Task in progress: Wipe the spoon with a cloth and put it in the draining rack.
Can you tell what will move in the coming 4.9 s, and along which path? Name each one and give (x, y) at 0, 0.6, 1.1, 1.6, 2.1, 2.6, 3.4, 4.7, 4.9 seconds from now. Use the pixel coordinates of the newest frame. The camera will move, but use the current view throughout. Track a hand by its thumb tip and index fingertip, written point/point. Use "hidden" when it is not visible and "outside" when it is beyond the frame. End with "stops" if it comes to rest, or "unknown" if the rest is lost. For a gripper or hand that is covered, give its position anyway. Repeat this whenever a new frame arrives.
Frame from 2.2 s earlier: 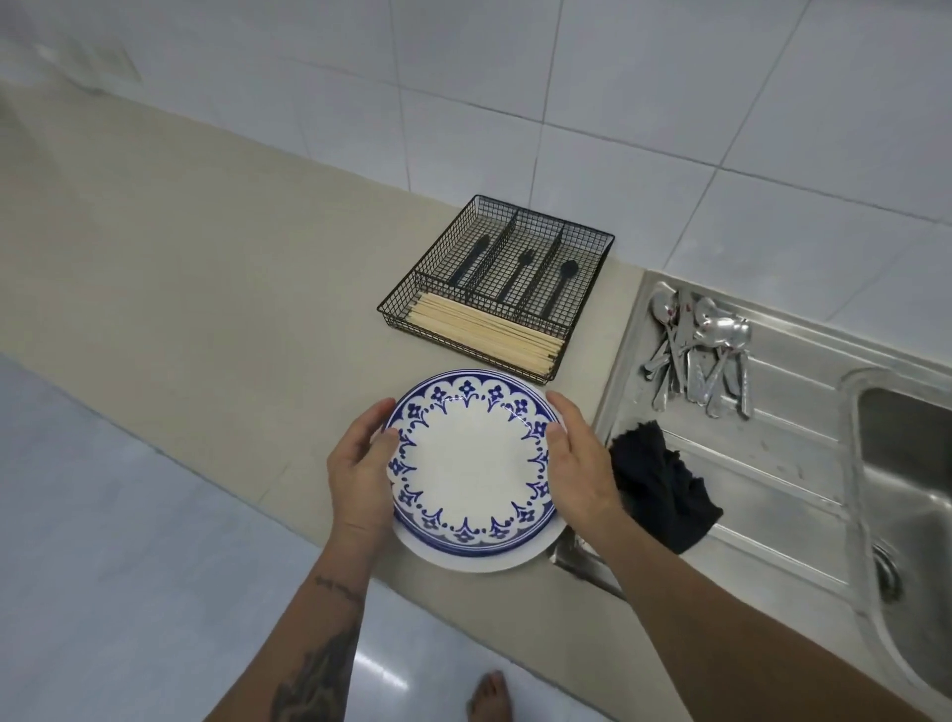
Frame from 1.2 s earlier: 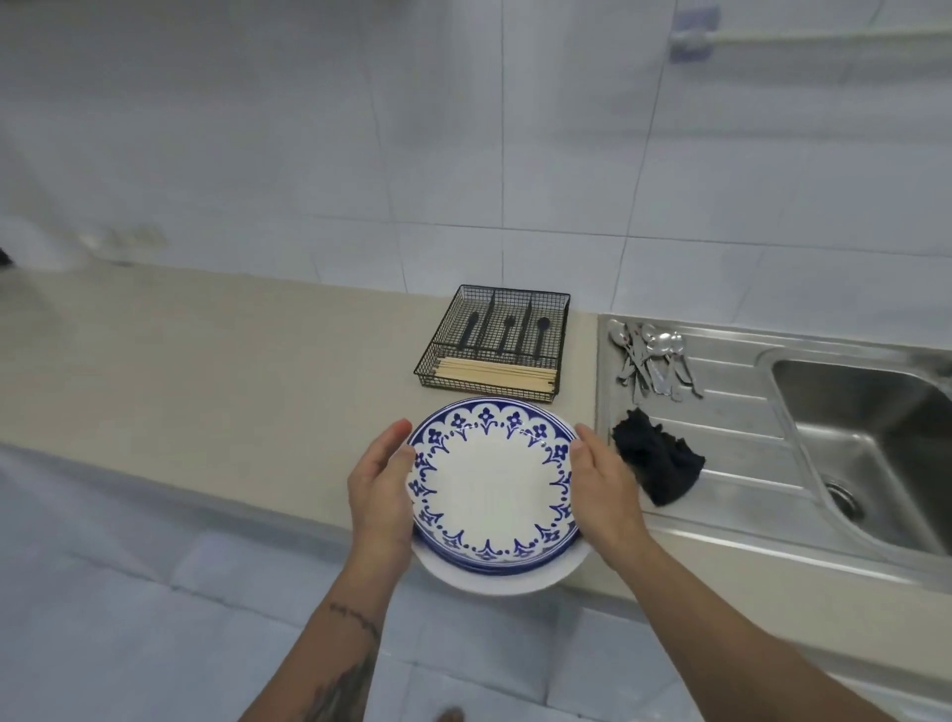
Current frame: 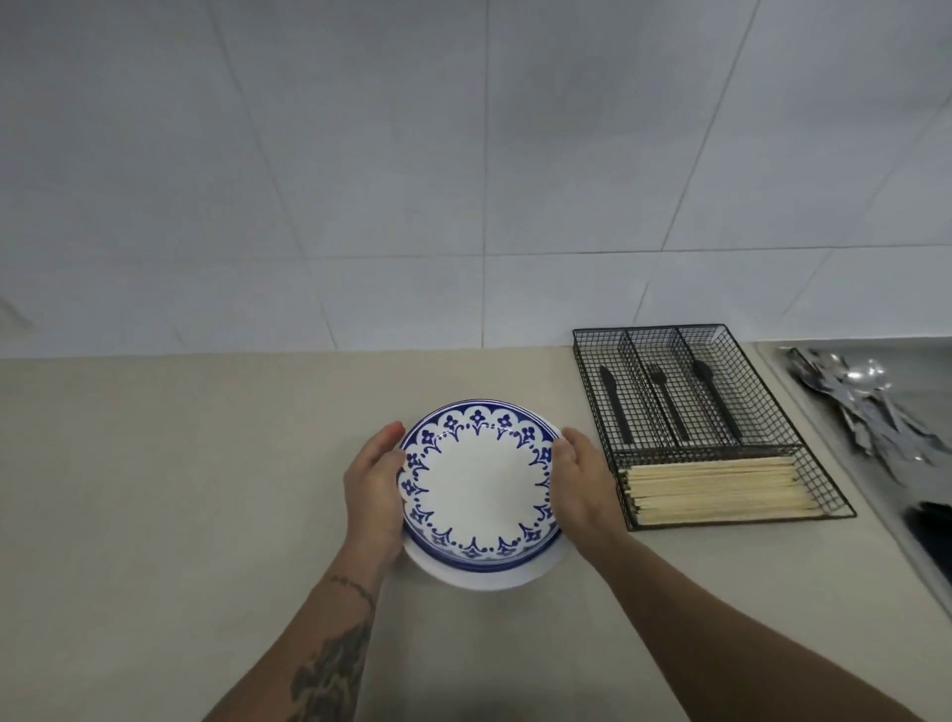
stack of blue-patterned and white plates: (479, 491) (482, 414) (480, 397) (480, 380) stops
black cloth: (934, 536) (934, 536) (934, 536) (934, 536) (934, 536) (939, 564) (916, 480) (939, 460) (947, 435)
metal spoon: (830, 398) (830, 398) (830, 398) (830, 398) (830, 398) (830, 398) (830, 398) (849, 405) (927, 451)
left hand: (409, 460)/(403, 430) (425, 373)/(423, 357) (421, 357)/(415, 343) (553, 444)/(568, 426) (904, 587)/(932, 572) outside (944, 453)/(934, 445) (920, 455)/(897, 442) outside/(945, 444)
right hand: (563, 438)/(561, 426) (546, 370)/(534, 377) (540, 392)/(538, 377) (739, 519)/(722, 494) outside outside outside outside outside

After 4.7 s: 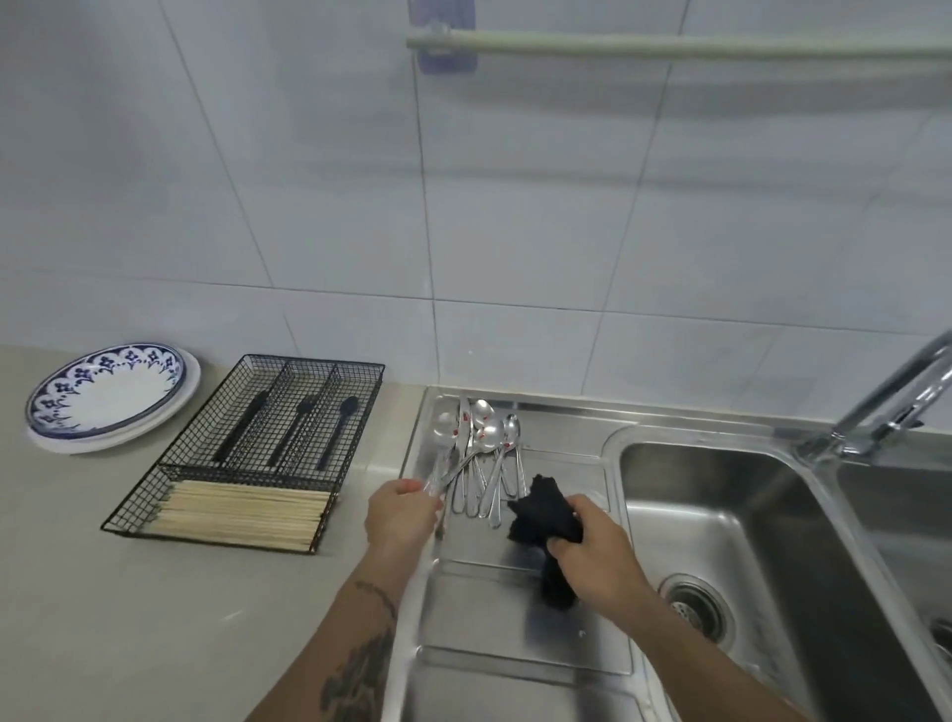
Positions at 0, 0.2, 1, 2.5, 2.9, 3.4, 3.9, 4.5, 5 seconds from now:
black cloth: (546, 524) (544, 501) (627, 523) (584, 518) (569, 529) (629, 526) (621, 572) (571, 519) (587, 528)
metal spoon: (440, 453) (475, 507) (553, 538) (550, 528) (537, 529) (545, 531) (547, 525) (544, 503) (538, 508)
left hand: (437, 506)/(426, 490) (433, 522)/(442, 497) (512, 529)/(533, 527) (541, 533)/(546, 552) (539, 529)/(540, 551) (514, 545)/(541, 544) (546, 539)/(555, 526) (551, 493)/(558, 493) (530, 489)/(537, 483)
right hand: (557, 541)/(547, 511) (558, 519)/(549, 457) (626, 566)/(614, 527) (620, 575)/(604, 472) (602, 587)/(580, 501) (669, 583)/(644, 490) (649, 607)/(614, 543) (588, 589)/(586, 506) (607, 584)/(595, 510)

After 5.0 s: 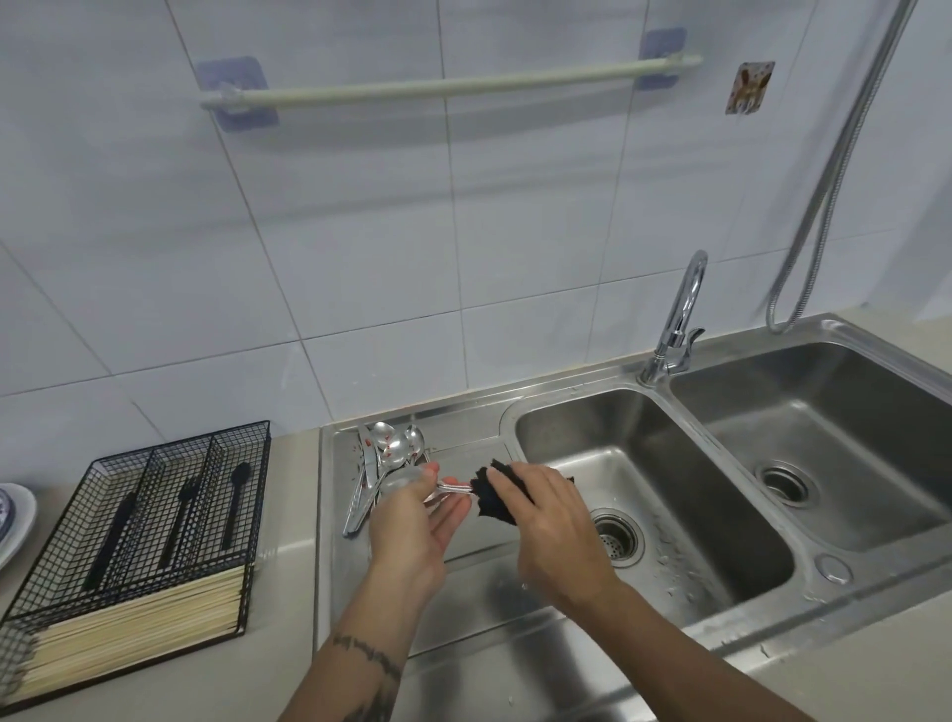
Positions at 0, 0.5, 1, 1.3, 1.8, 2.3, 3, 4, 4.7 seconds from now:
black cloth: (500, 493) (524, 473) (487, 494) (481, 498) (358, 501) (390, 505) (459, 512) (454, 499) (552, 474)
metal spoon: (451, 488) (475, 493) (441, 490) (399, 500) (250, 506) (234, 493) (231, 501) stops
metal spoon: hidden hidden hidden hidden hidden (362, 476) (377, 470) (395, 480) (530, 483)
left hand: (439, 474)/(443, 467) (437, 481)/(443, 478) (422, 474)/(420, 473) (373, 485)/(376, 490) (224, 490)/(226, 485) (245, 460)/(243, 455) (371, 491)/(372, 471) (389, 512)/(376, 470) (501, 498)/(503, 439)
right hand: (525, 528)/(497, 471) (553, 497)/(525, 453) (501, 536)/(471, 479) (507, 528)/(476, 479) (390, 528)/(349, 481) (421, 518)/(382, 482) (468, 533)/(455, 482) (469, 510)/(447, 477) (593, 506)/(556, 457)

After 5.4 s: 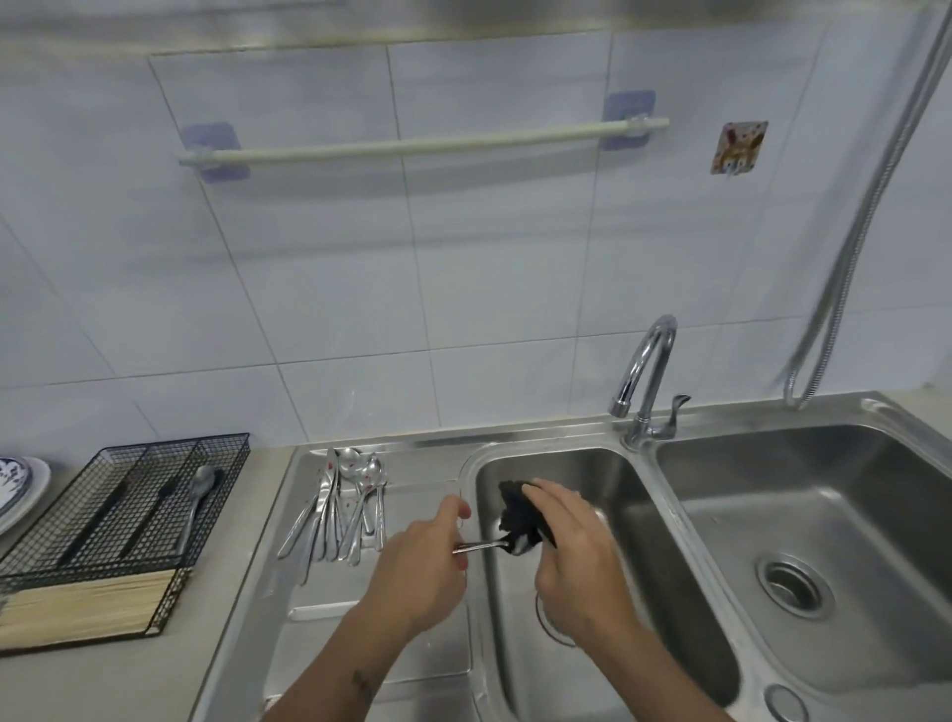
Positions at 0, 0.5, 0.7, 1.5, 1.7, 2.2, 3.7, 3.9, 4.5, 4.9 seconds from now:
black cloth: (522, 514) (484, 554) (480, 546) (512, 540) (497, 544) (472, 532) (485, 521) (462, 535) (434, 540) (349, 549)
metal spoon: (480, 546) (448, 556) (444, 553) (451, 542) (445, 549) (445, 532) (435, 543) (439, 537) (396, 553) (321, 560)
left hand: (450, 555)/(472, 509) (440, 543)/(449, 518) (440, 545)/(448, 542) (457, 543)/(456, 555) (457, 536)/(457, 535) (440, 516)/(444, 525) (438, 541)/(472, 538) (433, 543)/(455, 558) (396, 560)/(404, 556) (316, 564)/(325, 567)
right hand: (558, 546)/(532, 487) (519, 581)/(485, 527) (518, 580)/(479, 520) (545, 572)/(517, 512) (520, 572)/(503, 516) (496, 552)/(480, 497) (509, 558)/(488, 496) (492, 562)/(466, 508) (472, 573)/(440, 514) (381, 582)/(343, 537)

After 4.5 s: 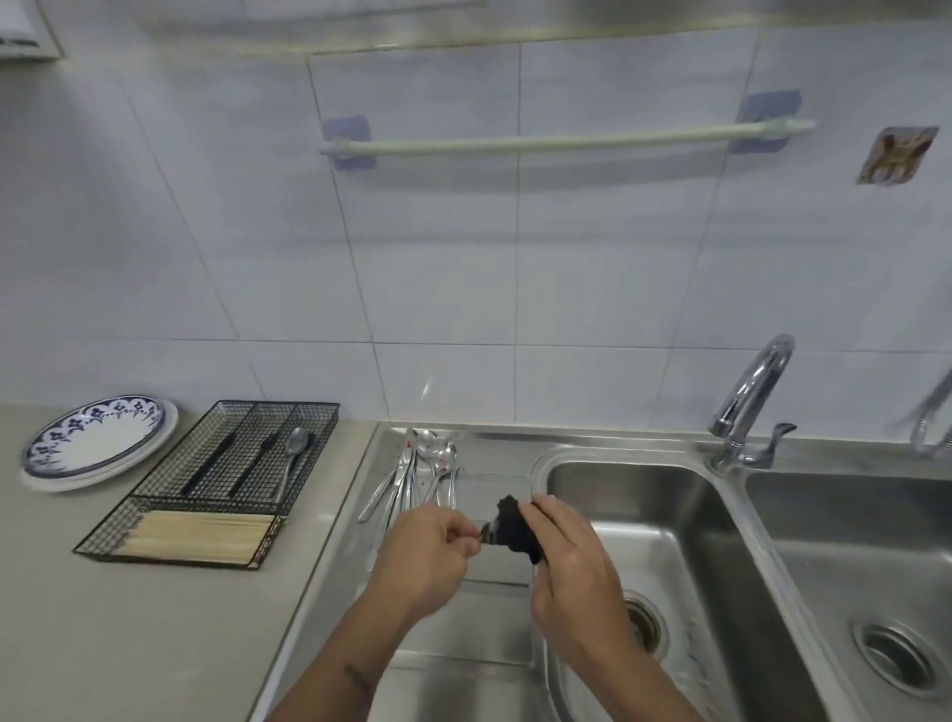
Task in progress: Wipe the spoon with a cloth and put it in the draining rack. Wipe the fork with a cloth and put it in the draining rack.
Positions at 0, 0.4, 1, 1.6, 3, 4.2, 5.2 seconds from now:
black cloth: (516, 530) (433, 524) (364, 505) (456, 520) (481, 523) (410, 531) (408, 558)
metal spoon: (478, 536) (407, 530) (275, 451) (303, 459) stops
metal spoon: (432, 483) (432, 483) (432, 483) (432, 483) (425, 488) (379, 535) (376, 572)
left hand: (478, 542)/(488, 540) (403, 532)/(411, 537) (270, 462)/(280, 448) (347, 461)/(360, 451) (413, 498)/(418, 492) (372, 525)/(382, 519) (345, 560)/(374, 559)
right hand: (551, 569)/(525, 506) (460, 561)/(430, 512) (386, 515)/(358, 480) (472, 537)/(456, 496) (494, 550)/(484, 507) (429, 581)/(413, 521) (430, 605)/(406, 545)

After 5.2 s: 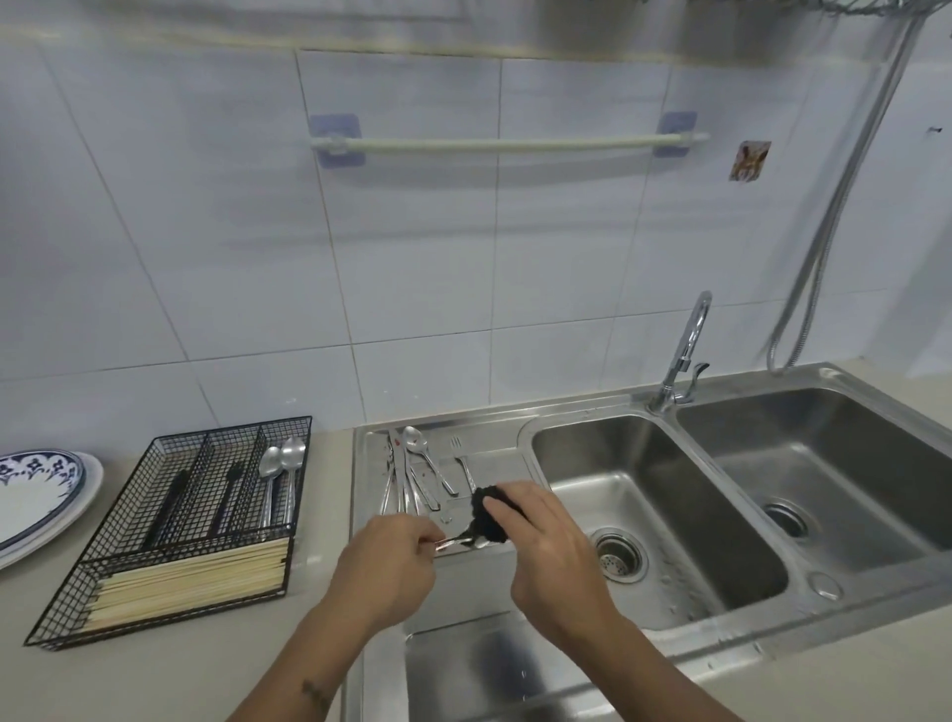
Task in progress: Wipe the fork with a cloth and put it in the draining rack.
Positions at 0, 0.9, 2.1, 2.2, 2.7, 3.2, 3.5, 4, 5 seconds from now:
black cloth: (492, 514) (512, 519) (504, 530) (500, 530) (481, 520) (513, 533) (497, 513) (488, 535) (417, 507)
metal spoon: (451, 542) (424, 512) (455, 509) (461, 510) (446, 501) (459, 506) (454, 501) (436, 492) (394, 523)
left hand: (427, 535)/(448, 530) (419, 531)/(428, 510) (449, 494)/(452, 499) (454, 489)/(459, 498) (449, 487)/(457, 498) (460, 514)/(467, 502) (455, 498)/(454, 497) (421, 482)/(430, 486) (401, 524)/(412, 536)
right hand: (522, 548)/(489, 502) (546, 549)/(511, 498) (530, 556)/(504, 506) (528, 556)/(503, 504) (503, 550)/(477, 502) (536, 543)/(509, 506) (527, 528)/(494, 489) (514, 554)/(486, 510) (447, 512)/(415, 477)

